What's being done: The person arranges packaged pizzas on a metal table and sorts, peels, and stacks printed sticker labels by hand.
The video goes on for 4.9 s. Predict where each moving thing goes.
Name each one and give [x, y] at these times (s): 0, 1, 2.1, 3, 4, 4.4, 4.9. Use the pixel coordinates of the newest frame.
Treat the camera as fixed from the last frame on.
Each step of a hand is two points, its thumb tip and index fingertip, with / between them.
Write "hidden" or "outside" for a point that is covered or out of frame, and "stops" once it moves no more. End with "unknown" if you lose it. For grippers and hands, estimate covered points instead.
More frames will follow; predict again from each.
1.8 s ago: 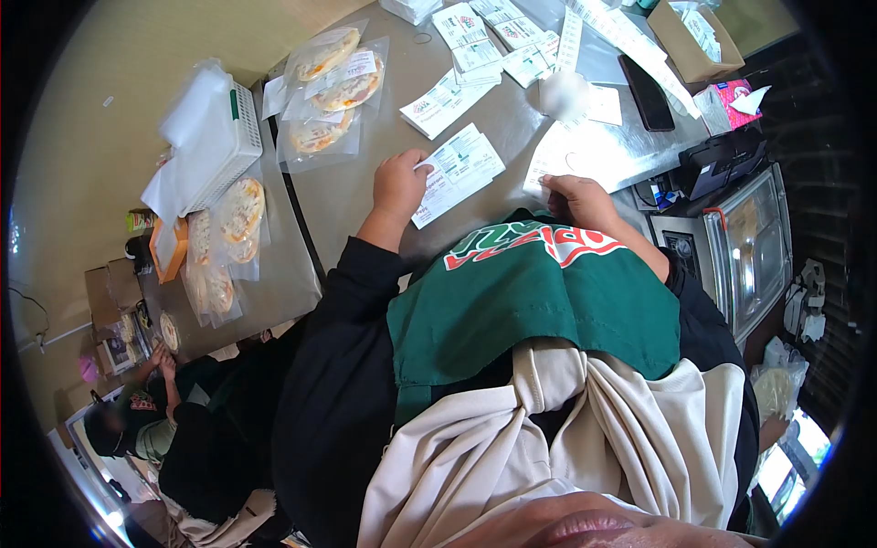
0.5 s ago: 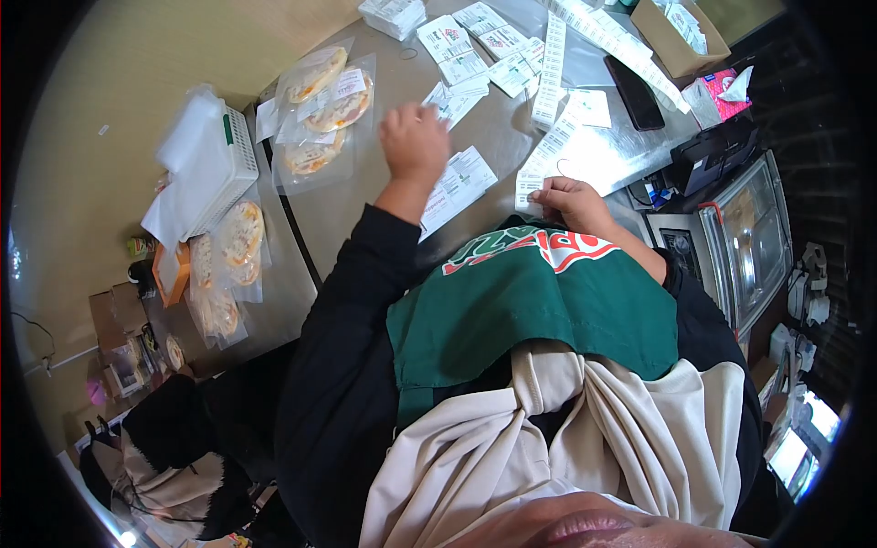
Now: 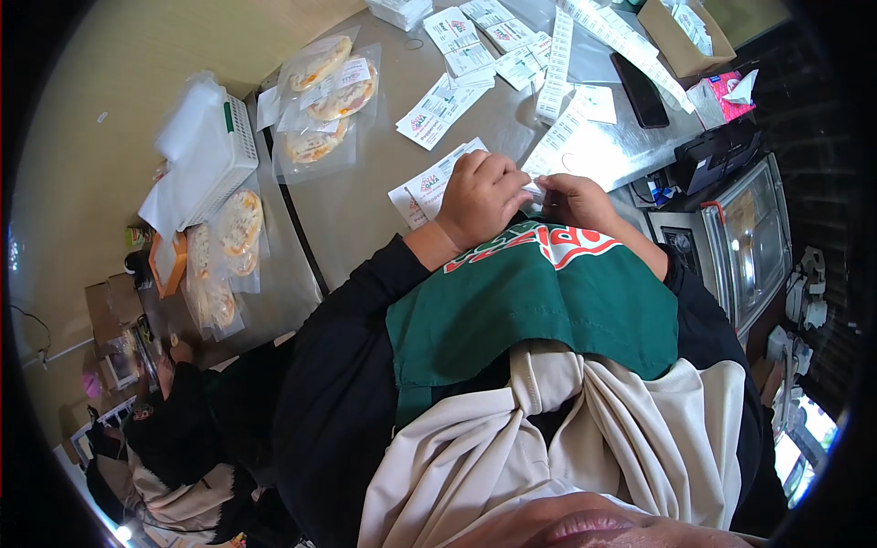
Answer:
printed pizza label: [433, 185] [433, 185] [433, 185] [448, 173] [444, 110] stops
left hand: [525, 198]/[525, 183] [454, 184]/[452, 186] [441, 197]/[419, 177] [424, 198]/[411, 187] [464, 127]/[458, 116] [525, 200]/[522, 187] [528, 205]/[526, 196]

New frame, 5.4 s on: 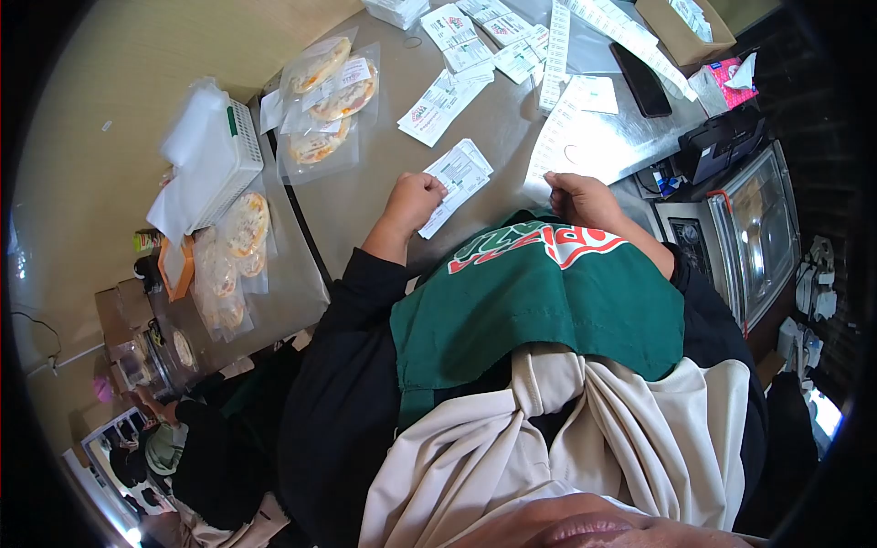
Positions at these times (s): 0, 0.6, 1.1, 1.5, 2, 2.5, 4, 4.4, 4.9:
long white sticker strip: [555, 130] [552, 127] [554, 122] [555, 118] [557, 108] [561, 99] [557, 108] stops
printed pizza label: [455, 179] [455, 179] [455, 179] [442, 180] [418, 76] [446, 99] [435, 106] stops
left hand: [443, 192]/[439, 193] [454, 198]/[445, 199] [431, 210]/[407, 191] [413, 193]/[407, 190] [384, 84]/[385, 86] [421, 105]/[410, 94] [504, 188]/[498, 179] [454, 181]/[449, 181] [460, 186]/[451, 186]

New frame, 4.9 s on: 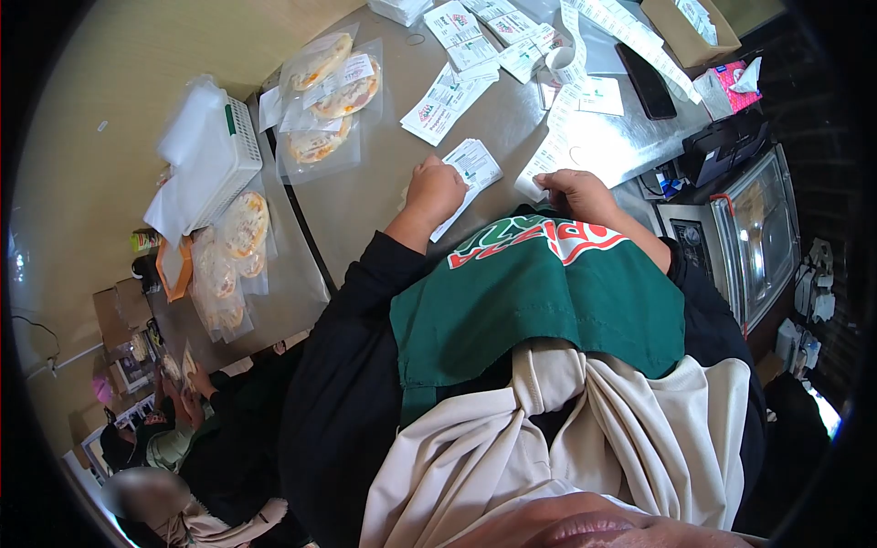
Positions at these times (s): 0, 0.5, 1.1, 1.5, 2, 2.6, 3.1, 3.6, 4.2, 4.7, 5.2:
printed pizza label: [467, 171] [467, 171] [454, 181] [448, 169] [440, 100] stops
printed pizza label: hidden hidden hidden hidden [433, 186] [433, 186] [433, 186] [433, 186] [433, 186] [459, 177] [431, 151]
left hand: [465, 187]/[455, 187] [432, 210]/[419, 181] [413, 178]/[411, 177] [404, 166]/[406, 160] [400, 103]/[389, 104] [517, 174]/[516, 157] [528, 203]/[527, 193] [451, 190]/[449, 192] [454, 189]/[441, 176] [421, 190]/[412, 187] [390, 162]/[392, 155]

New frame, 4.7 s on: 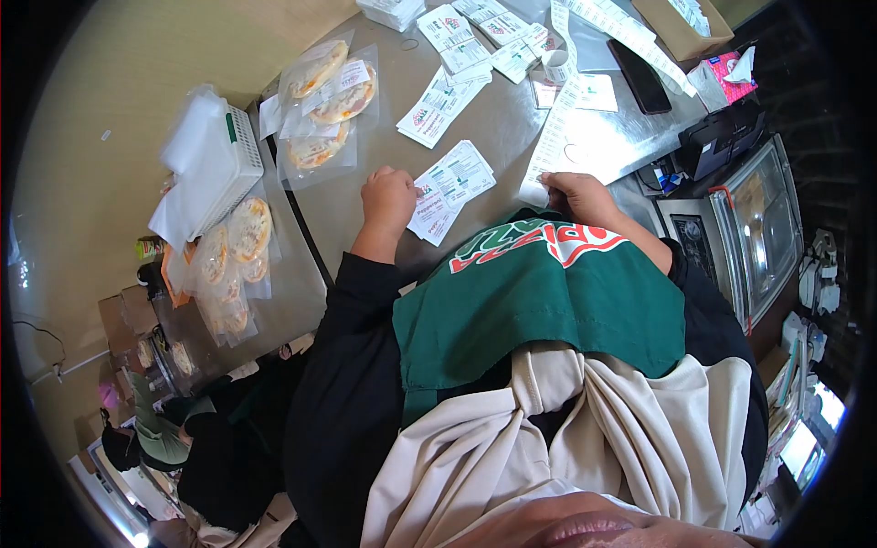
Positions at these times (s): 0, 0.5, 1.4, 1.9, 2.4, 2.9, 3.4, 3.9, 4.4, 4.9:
stack of printed pizza labels: [449, 193] [449, 193] [457, 174] stops
printed pizza label: [451, 177] [424, 153] [434, 107] stops
printed pizza label: hidden [447, 185] [459, 175] [465, 176] [460, 177] [460, 177] [460, 177] [460, 177] [460, 177] [452, 180]
left hand: [418, 193]/[410, 190] [387, 166]/[389, 159] [459, 196]/[444, 159] [458, 206]/[445, 171] [514, 197]/[514, 181] [486, 187]/[482, 181] [455, 196]/[450, 197] [463, 197]/[439, 183] [434, 203]/[417, 191] [413, 181]/[408, 177]

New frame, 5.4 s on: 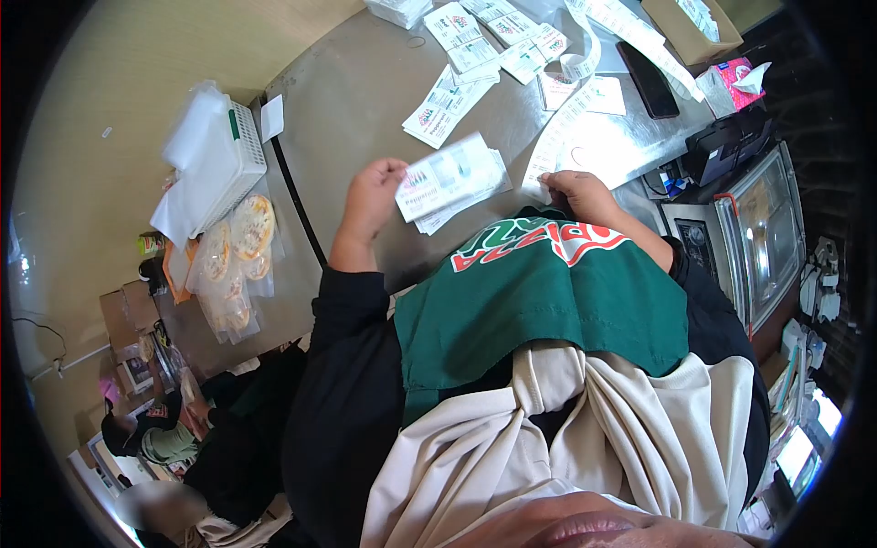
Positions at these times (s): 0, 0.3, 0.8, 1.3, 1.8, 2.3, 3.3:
printed pizza label: [445, 175] [429, 108] [443, 105] stops
left hand: [405, 172]/[407, 170] [389, 116]/[389, 117] [486, 140]/[485, 131] [525, 194]/[523, 186] [522, 199]/[523, 190] [452, 193]/[448, 191] [424, 203]/[412, 188]
right hand: [547, 177]/[547, 195] [545, 178]/[549, 194] [544, 175]/[539, 177] [545, 173]/[548, 190] stops

